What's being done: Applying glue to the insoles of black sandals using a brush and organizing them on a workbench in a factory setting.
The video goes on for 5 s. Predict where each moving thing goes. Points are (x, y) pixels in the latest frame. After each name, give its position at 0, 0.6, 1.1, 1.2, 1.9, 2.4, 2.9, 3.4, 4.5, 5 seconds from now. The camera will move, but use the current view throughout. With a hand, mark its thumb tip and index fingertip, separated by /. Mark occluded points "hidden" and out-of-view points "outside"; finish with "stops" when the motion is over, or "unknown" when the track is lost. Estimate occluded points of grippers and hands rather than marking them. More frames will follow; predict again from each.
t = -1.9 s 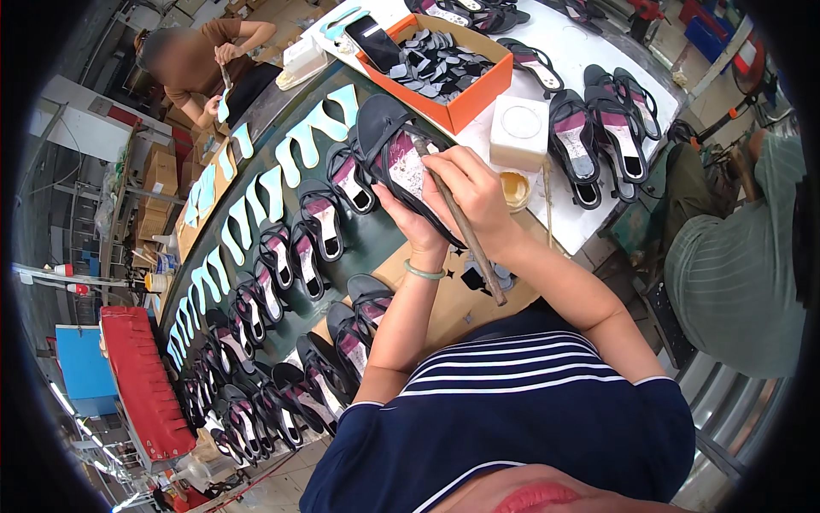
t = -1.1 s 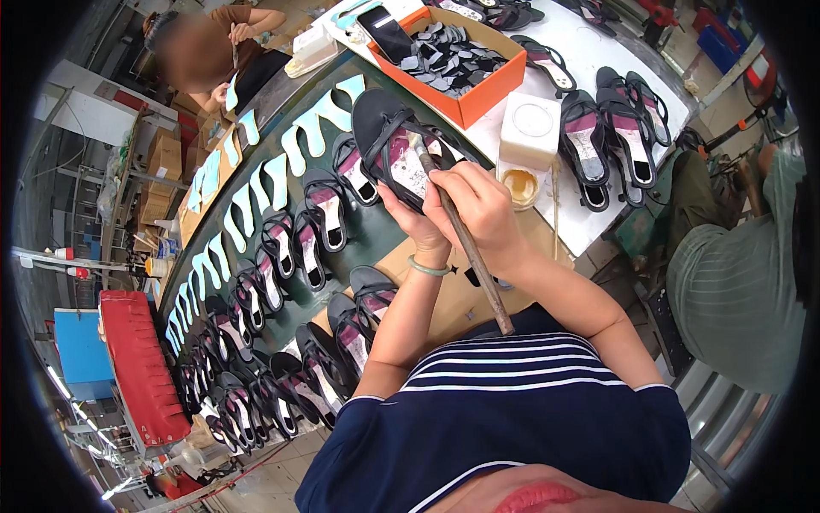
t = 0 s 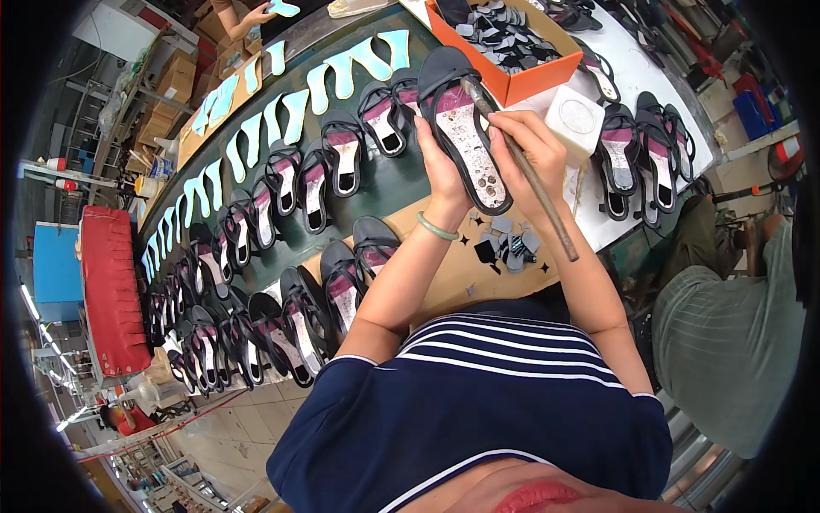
black strappy sandal: (461, 128) (470, 134) (473, 136) (472, 138) (476, 140) (462, 119) (446, 102) (469, 102) (528, 188) (519, 189)
long wooden glue brush: (523, 164) (531, 162) (557, 145) (559, 141) (574, 138) (564, 171) (552, 214) (580, 151) (554, 118) (578, 122)
left hand: (417, 118)/(465, 102) (417, 117)/(469, 108) (419, 113)/(475, 108) (416, 113)/(476, 110) (417, 113)/(474, 110) (400, 96)/(457, 87) (386, 88)/(440, 76) (417, 64)/(479, 68) (549, 141)/(560, 160) (526, 140)/(546, 148)
right hand: (498, 134)/(497, 120) (500, 134)/(494, 121) (514, 126)/(507, 116) (516, 126)/(510, 118) (527, 134)/(518, 128) (523, 157)/(514, 151) (518, 191)/(508, 183) (546, 166)/(536, 160) (538, 163)/(506, 164) (554, 165)/(524, 163)

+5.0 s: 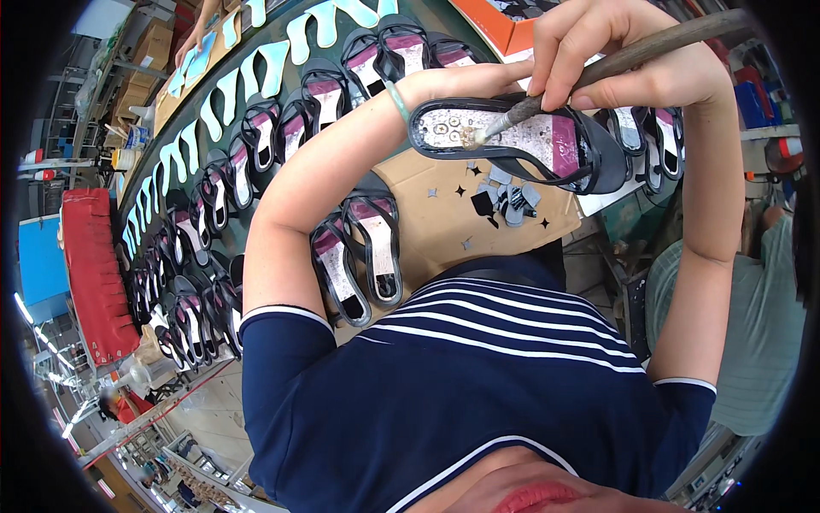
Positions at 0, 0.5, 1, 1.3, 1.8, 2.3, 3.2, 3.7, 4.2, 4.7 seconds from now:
black strappy sandal: (523, 139) (506, 141) (494, 134) (486, 132) (483, 129) (461, 86) (414, 37) (395, 43) (428, 51) (447, 55)
long wooden glue brush: (612, 64) (626, 90) (642, 110) (648, 114) (650, 121) (599, 132) (572, 148) (558, 162) (571, 116) (583, 135)
left hand: (532, 86)/(552, 98) (524, 57)/(527, 114) (502, 48)/(516, 104) (491, 46)/(515, 105) (486, 49)/(511, 108) (418, 27)/(480, 55) (365, 60)/(412, 26) (347, 65)/(389, 26) (356, 51)/(418, 24) (366, 36)/(447, 22)
right hand: (582, 109)/(549, 103) (596, 132)/(577, 118) (608, 135)/(595, 129) (609, 137)/(596, 132) (597, 140)/(577, 140) (555, 111)/(538, 96) (540, 123)/(542, 102) (518, 133)/(518, 117) (532, 113)/(520, 104) (543, 143)/(532, 136)

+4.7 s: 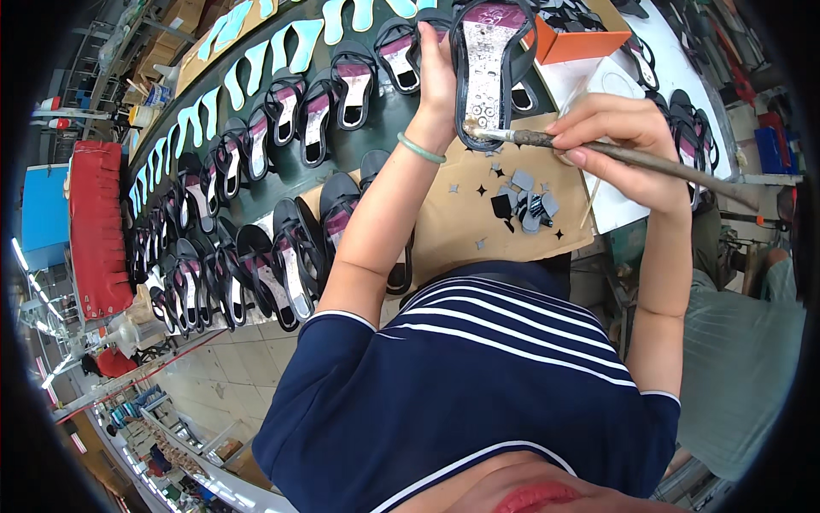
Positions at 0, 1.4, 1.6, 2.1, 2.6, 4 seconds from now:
black strappy sandal: (489, 54) (528, 119) (529, 123) (486, 39) (533, 21) (505, 21)
long wooden glue brush: (615, 153) (622, 75) (621, 75) (734, 64) (637, 58) (638, 94)
left hand: (413, 23)/(494, 22) (532, 37)/(565, 75) (547, 50)/(570, 80) (437, 6)/(500, 15) (472, 1)/(536, 7) (449, 10)/(500, 6)
right hand: (575, 154)/(566, 146) (574, 128)/(546, 135) (575, 126)/(548, 135) unknown

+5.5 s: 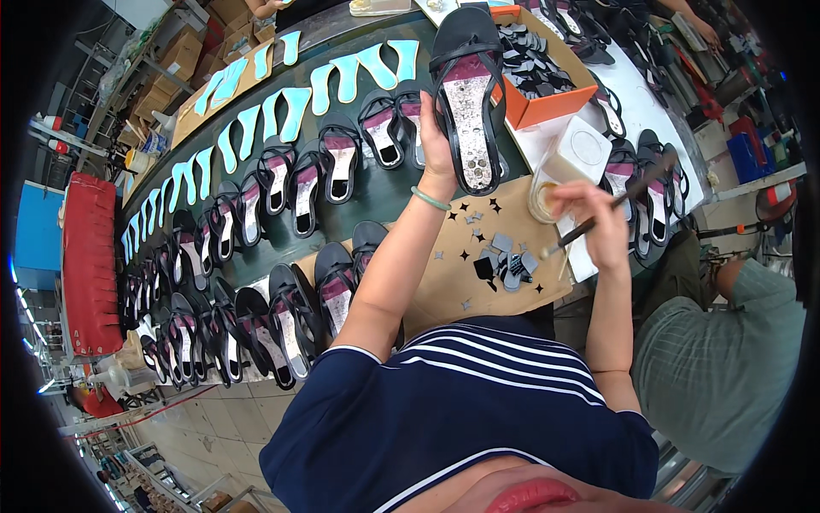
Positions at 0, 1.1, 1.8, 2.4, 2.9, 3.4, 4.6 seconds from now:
black strappy sandal: (469, 100) (448, 112) (507, 133) (508, 135) (508, 137) (499, 131) (487, 123)
long wooden glue brush: (607, 209) (625, 209) (609, 198) (615, 174) (614, 171) (607, 182) (589, 225)
left hand: (421, 94)/(464, 82) (403, 103)/(440, 90) (450, 109)/(504, 112) unknown
right hand: (592, 188)/(560, 195) (591, 208)/(584, 200) (577, 185)/(572, 171) (569, 160)/(561, 148) (572, 165)/(562, 155) (565, 177)/(556, 167) (550, 219)/(541, 211)

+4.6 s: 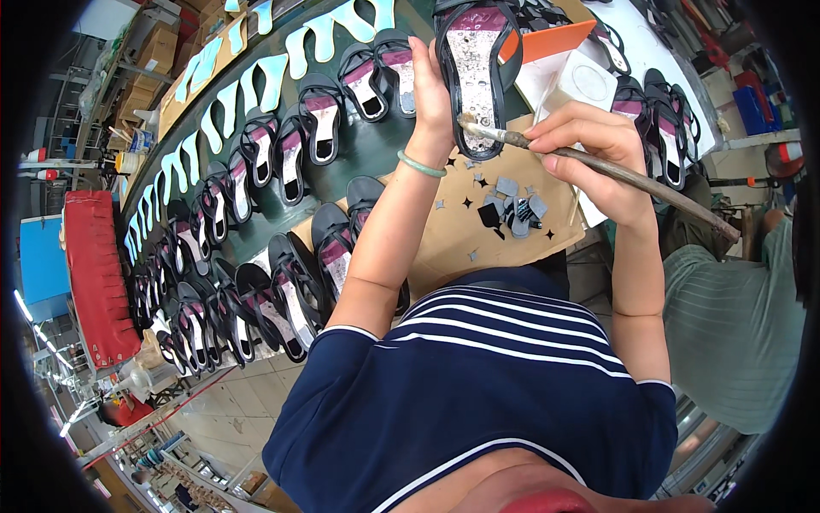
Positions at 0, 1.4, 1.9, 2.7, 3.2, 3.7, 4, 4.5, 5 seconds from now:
black strappy sandal: (475, 59) (415, 65) (429, 73) (479, 78) (481, 81) (468, 69) (469, 64) (469, 59) (459, 60)
long wooden glue brush: (602, 165) (537, 172) (542, 177) (509, 92) (496, 120) (638, 112) (604, 111) (553, 125) (564, 122)
small gray heel pad: (537, 208) (540, 201) (546, 209) (472, 150) (467, 149) (455, 144) (457, 147) (464, 144) (460, 139)
left hand: (405, 39)/(468, 34) (355, 60)/(403, 44) (376, 60)/(427, 48) (420, 44)/(483, 62) (416, 51)/(473, 60) (401, 52)/(468, 52) (399, 47)/(467, 44) (396, 49)/(460, 36) (395, 52)/(450, 39)
right hand: (556, 159)/(544, 150) (544, 211)/(543, 196) (558, 213)/(562, 196) (479, 140)/(474, 117) (474, 137)/(475, 113) (589, 97)/(584, 85) (560, 114)/(546, 105) (521, 129)/(502, 125) (533, 121)/(509, 127)

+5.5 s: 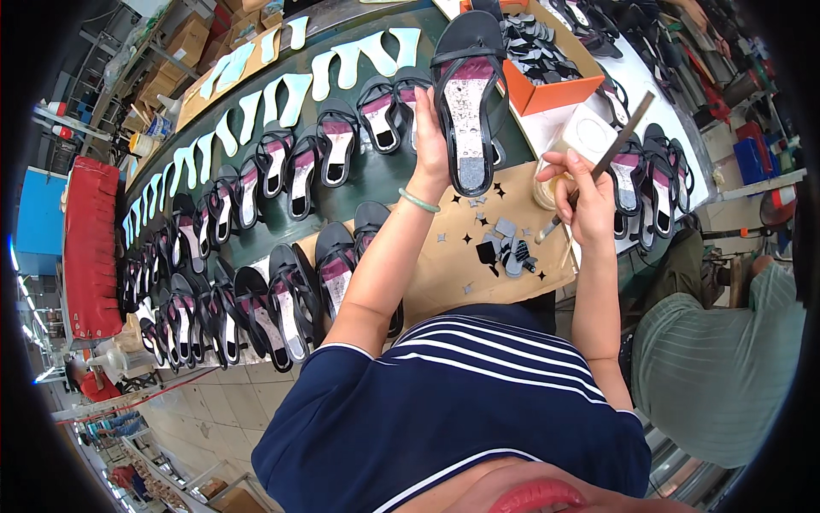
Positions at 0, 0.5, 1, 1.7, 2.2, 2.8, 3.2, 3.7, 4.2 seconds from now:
black strappy sandal: (468, 103) (462, 88) (459, 87) (459, 91) (450, 97) (469, 104) (465, 103) (467, 105) (479, 113)
long wooden glue brush: (598, 169) (630, 187) (633, 187) (631, 181) (635, 179) (574, 191) (569, 190) (633, 177) (583, 192)
small gray heel pad: (471, 173) (480, 137) (468, 141) (469, 148) (461, 152) (484, 166) (478, 166) (481, 168) (490, 178)
left hand: (416, 88)/(464, 81) (413, 73)/(461, 59) (410, 80)/(457, 67) (407, 84)/(456, 71) (402, 91)/(450, 80) (421, 95)/(466, 85) (417, 95)/(460, 83) (421, 95)/(462, 82) (432, 99)/(476, 92)
right hand: (576, 154)/(549, 158) (646, 156)/(606, 143) (673, 170)/(628, 143) (640, 176)/(624, 162) (642, 171)/(625, 157) (549, 166)/(542, 140) (541, 162)/(539, 137) (634, 166)/(622, 139) (554, 172)/(546, 150)

